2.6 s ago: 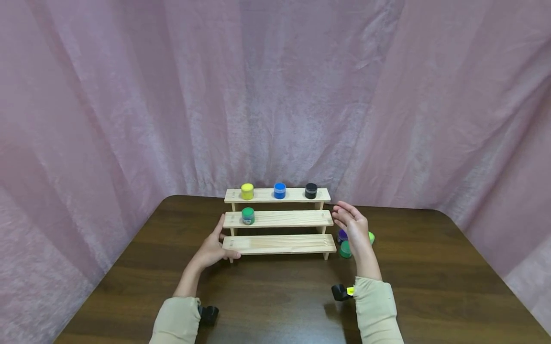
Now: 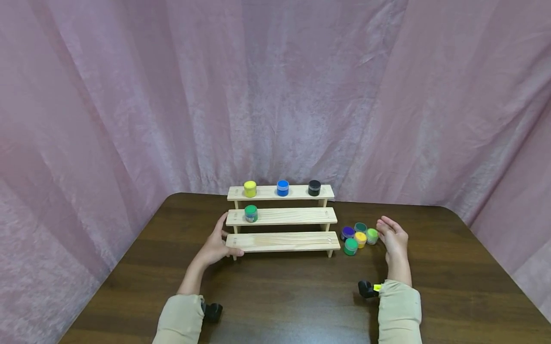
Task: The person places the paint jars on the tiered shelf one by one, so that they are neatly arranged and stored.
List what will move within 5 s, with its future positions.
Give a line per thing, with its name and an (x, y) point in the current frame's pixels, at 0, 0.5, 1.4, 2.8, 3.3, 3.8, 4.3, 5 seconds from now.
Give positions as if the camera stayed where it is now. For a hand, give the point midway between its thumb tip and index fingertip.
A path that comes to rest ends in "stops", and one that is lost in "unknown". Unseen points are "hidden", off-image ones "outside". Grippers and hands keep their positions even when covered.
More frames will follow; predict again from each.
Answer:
lime green paint jar: (372, 236) (372, 236) (372, 235) (376, 231) (373, 227) (370, 217) (372, 208) (361, 197)
right hand: (375, 220) (372, 226) (367, 232) (370, 227) (368, 221) (368, 213) (369, 202) (357, 192)

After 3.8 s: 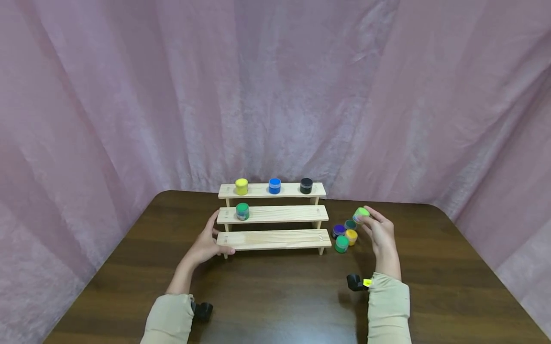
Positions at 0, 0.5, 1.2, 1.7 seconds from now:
lime green paint jar: (361, 215) (363, 206) (352, 195) (338, 198)
right hand: (359, 211) (360, 201) (349, 191) (333, 193)

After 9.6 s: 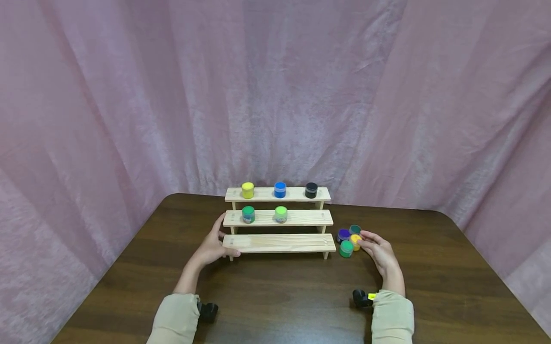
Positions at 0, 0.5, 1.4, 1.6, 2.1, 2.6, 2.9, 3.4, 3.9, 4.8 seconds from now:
orange-yellow paint jar: (356, 243) (355, 243) (357, 243) (358, 244) (361, 241) (363, 235) (365, 229) (358, 219) (343, 214) (315, 214)
right hand: (355, 235) (353, 239) (353, 239) (355, 239) (359, 237) (360, 231) (363, 225) (356, 216) (341, 210) (313, 209)

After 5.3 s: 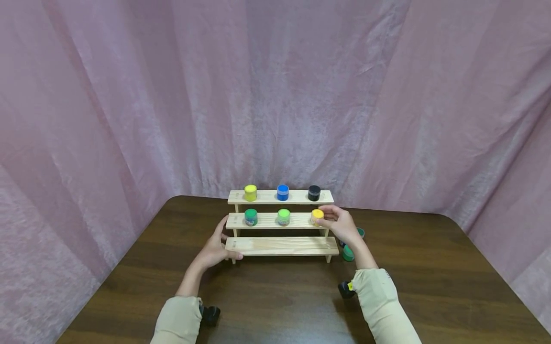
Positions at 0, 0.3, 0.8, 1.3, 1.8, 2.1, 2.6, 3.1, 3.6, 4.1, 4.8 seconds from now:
right hand: (315, 213) (314, 213) (321, 209) (338, 207) (364, 209) (368, 214) (366, 221) (360, 227) (356, 231) stops

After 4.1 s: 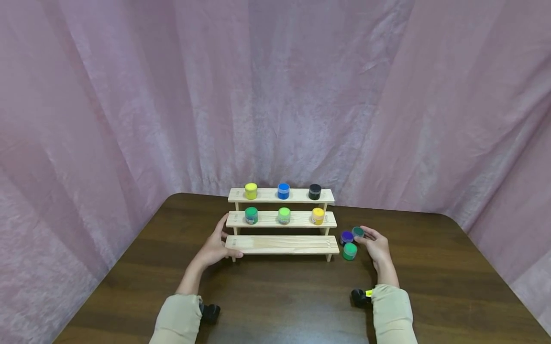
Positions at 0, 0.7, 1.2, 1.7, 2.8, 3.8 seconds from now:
dark teal paint jar: (358, 234) (361, 234) (365, 233) (368, 230) (351, 214) (312, 214)
right hand: (355, 232) (358, 231) (362, 229) (364, 227) (349, 211) (309, 210)

